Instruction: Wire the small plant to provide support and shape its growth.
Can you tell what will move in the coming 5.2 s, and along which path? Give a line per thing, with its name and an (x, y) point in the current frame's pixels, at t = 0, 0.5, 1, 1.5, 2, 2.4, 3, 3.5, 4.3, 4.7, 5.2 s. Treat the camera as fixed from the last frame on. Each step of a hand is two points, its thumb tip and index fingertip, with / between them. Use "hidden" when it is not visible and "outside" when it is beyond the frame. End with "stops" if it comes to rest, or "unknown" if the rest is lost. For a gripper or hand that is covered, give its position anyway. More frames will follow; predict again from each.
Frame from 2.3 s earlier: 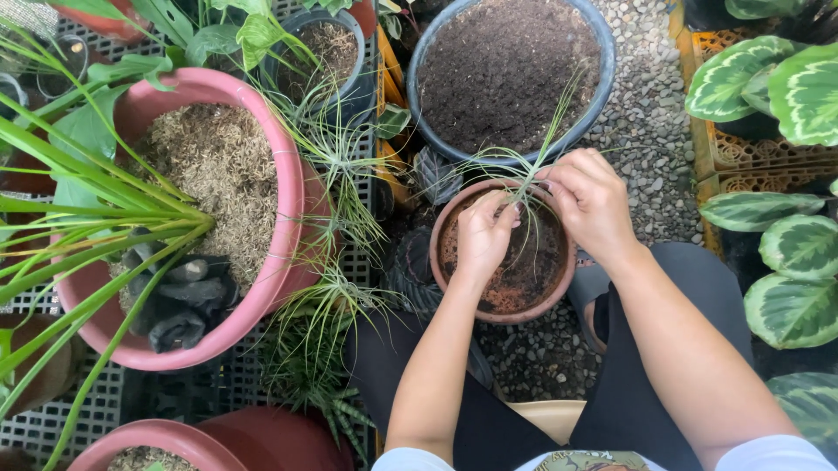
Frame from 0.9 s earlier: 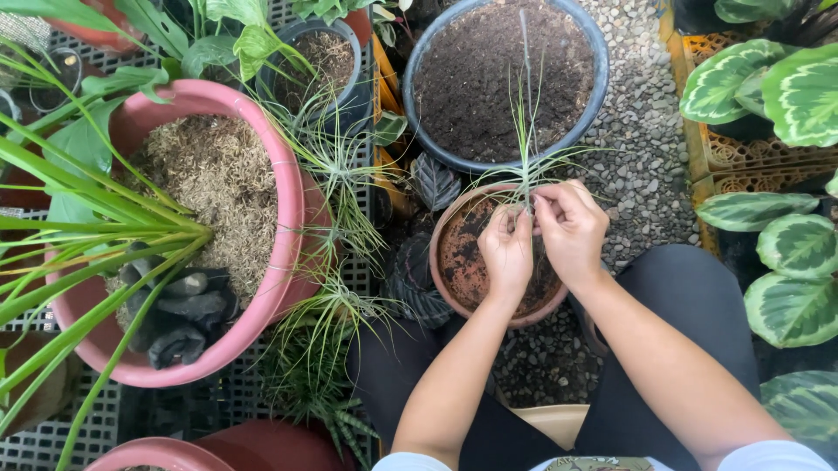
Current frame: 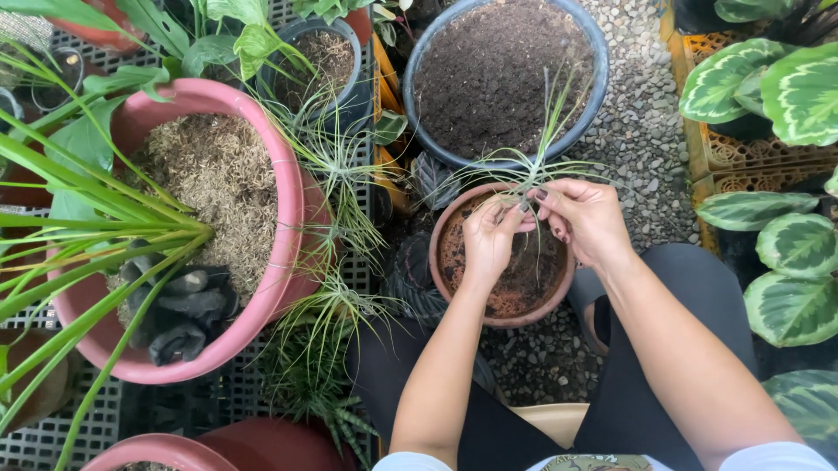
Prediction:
small spiky air plant: (533, 179) (538, 182) (539, 182) (532, 188) (530, 202) (533, 198) (533, 198) (531, 196) (536, 201) stops
thin gray wire: (546, 124) (490, 135) (438, 145) (498, 106) (525, 126) (506, 119) (539, 138) hidden hidden hidden (546, 143)
left hand: (522, 205)/(523, 202) (528, 208)/(533, 203) (528, 208)/(534, 202) (511, 213)/(515, 207) (515, 214)/(521, 206) (526, 215)/(527, 211) (515, 211)/(518, 207) (507, 214)/(506, 212) (516, 217)/(523, 209) stops
right hand: (541, 189)/(537, 192) (538, 196)/(542, 201) (536, 194)/(543, 197) (575, 169)/(565, 172) (546, 203)/(537, 200) (550, 183)/(548, 184) (604, 157)/(545, 194) (558, 193)/(540, 181) (553, 201)/(546, 186) (544, 203)/(546, 193) (541, 196)/(540, 198)

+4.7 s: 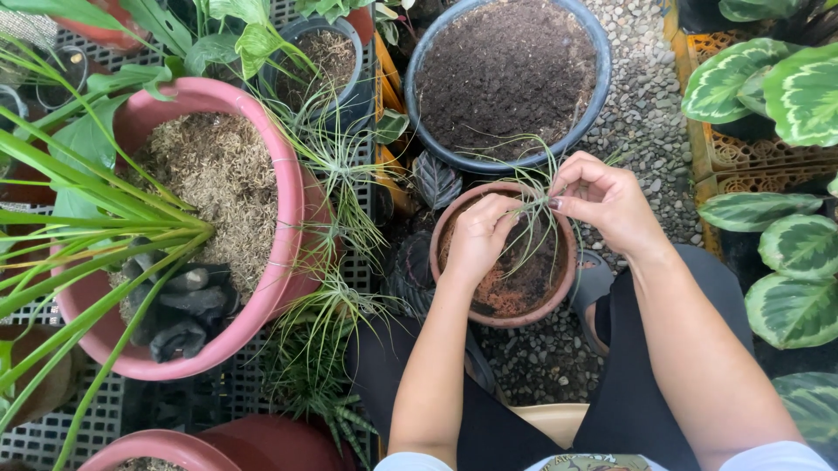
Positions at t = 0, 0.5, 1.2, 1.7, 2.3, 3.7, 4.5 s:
thin gray wire: hidden (551, 141) (554, 99) (548, 97) (573, 105) (541, 136) (521, 105)
right hand: (549, 203)/(551, 192) (546, 195)/(545, 197) (552, 184)/(554, 198) (557, 197)/(548, 192) (561, 186)/(550, 179) (547, 192)/(541, 191) (561, 186)/(594, 116)

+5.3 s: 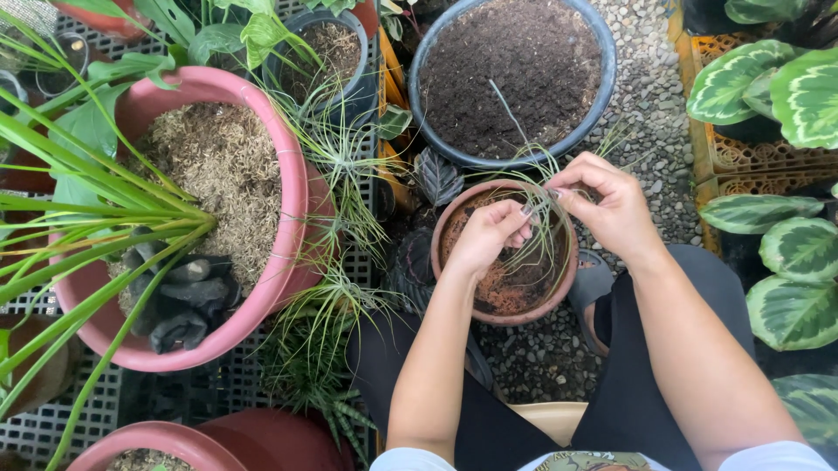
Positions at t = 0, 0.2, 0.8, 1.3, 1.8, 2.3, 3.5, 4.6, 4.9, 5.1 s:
small spiky air plant: (542, 200) (548, 200) (542, 197) (543, 198) (546, 199) (541, 192) (532, 187) (513, 183) stops
thin gray wire: (520, 131) (516, 131) (504, 130) (506, 136) (498, 119) (502, 128) (499, 106) hidden hidden hidden
left hand: (526, 211)/(532, 219) (533, 214)/(535, 221) (528, 210)/(532, 216) (531, 214)/(534, 215) (533, 214)/(532, 215) (526, 210)/(522, 209) (517, 207)/(515, 203) (493, 197)/(494, 189) (490, 201)/(490, 191) (488, 202)/(486, 194)
right hand: (555, 188)/(548, 184) (560, 181)/(557, 172) (550, 195)/(548, 190) (553, 185)/(552, 192) (553, 187)/(558, 199) (554, 187)/(557, 191) (544, 183)/(552, 193) (529, 178)/(528, 163) (543, 170)/(541, 167) (553, 183)/(548, 182)

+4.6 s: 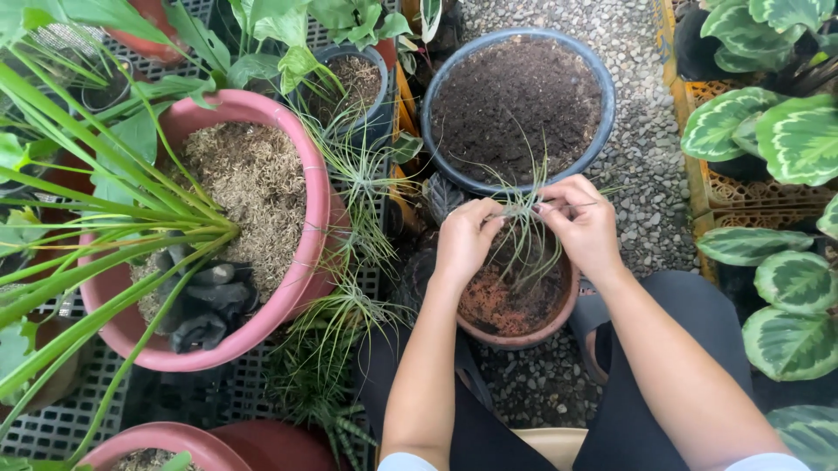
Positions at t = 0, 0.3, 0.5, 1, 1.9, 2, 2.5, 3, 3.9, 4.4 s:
small spiky air plant: (522, 209) (526, 211) (522, 214) (509, 223) (518, 218) (522, 216) (521, 218) (527, 213) (531, 212) (535, 209)
left hand: (504, 222)/(504, 214) (501, 225)/(501, 216) (499, 226)/(497, 218) (483, 238)/(481, 231) (503, 228)/(499, 215) (502, 217)/(506, 219) (500, 224)/(504, 219) (507, 223)/(505, 236) (515, 229)/(512, 224) (518, 225)/(513, 220)
right hand: (538, 205)/(538, 191) (552, 198)/(550, 195) (562, 210)/(557, 209) (585, 195)/(578, 187) (534, 218)/(531, 219) (538, 214)/(535, 216) (535, 215)/(530, 214) (537, 211)/(535, 212) (541, 209)/(537, 208) (545, 202)/(546, 206)

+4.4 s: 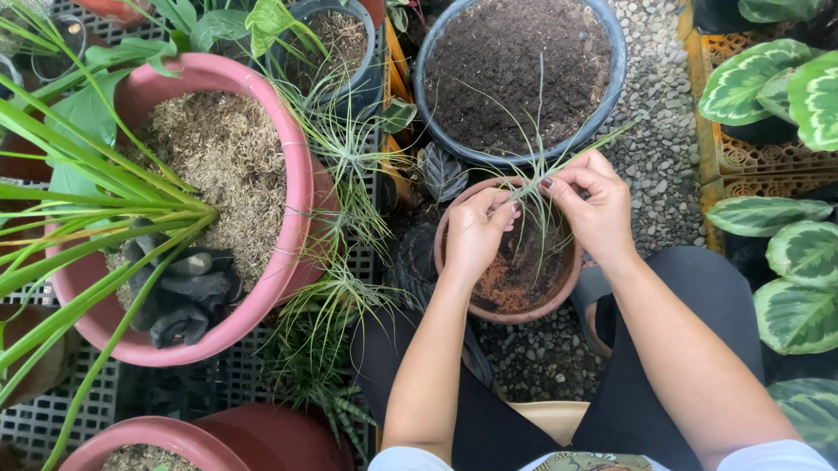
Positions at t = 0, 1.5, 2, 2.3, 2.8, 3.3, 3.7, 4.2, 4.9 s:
thin gray wire: (541, 115) (534, 131) (571, 120) (551, 93) (538, 85) (564, 113) (555, 145) (556, 149) (569, 118)
right hand: (544, 178)/(545, 183) (548, 179)/(543, 176) (554, 168)/(553, 176) (553, 171)/(561, 181) (550, 174)/(559, 186) (611, 175)/(578, 152) (555, 187)/(553, 182) (555, 186)/(554, 180) (549, 173)/(546, 179)

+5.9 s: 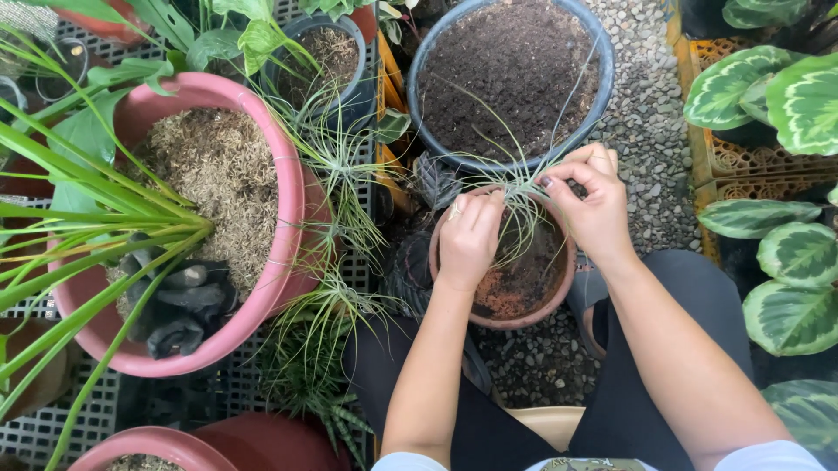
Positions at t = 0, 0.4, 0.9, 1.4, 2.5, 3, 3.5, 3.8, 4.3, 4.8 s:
small spiky air plant: (519, 188) (503, 192) (496, 204) (506, 206) (513, 199) (516, 194) (518, 195) (520, 195) (519, 190) (495, 179)
thin gray wire: (567, 105) (550, 125) (499, 156) hidden (516, 139) (524, 110) (527, 100) (524, 98) (523, 95) (444, 125)
left hand: (501, 203)/(504, 192) (476, 203)/(488, 216) (471, 213)/(485, 226) (488, 216)/(500, 226) (494, 215)/(500, 228) (496, 214)/(503, 234) (496, 217)/(504, 221) (496, 219)/(504, 221) (501, 219)/(506, 222) (495, 210)/(502, 208)
right hand: (541, 178)/(540, 182) (522, 187)/(525, 187) (512, 203)/(512, 204) (524, 203)/(524, 202) (525, 195)/(534, 193) (526, 189)/(535, 193) (529, 186)/(532, 195) (529, 185)/(533, 195) (532, 183)/(532, 192) (564, 168)/(558, 157)

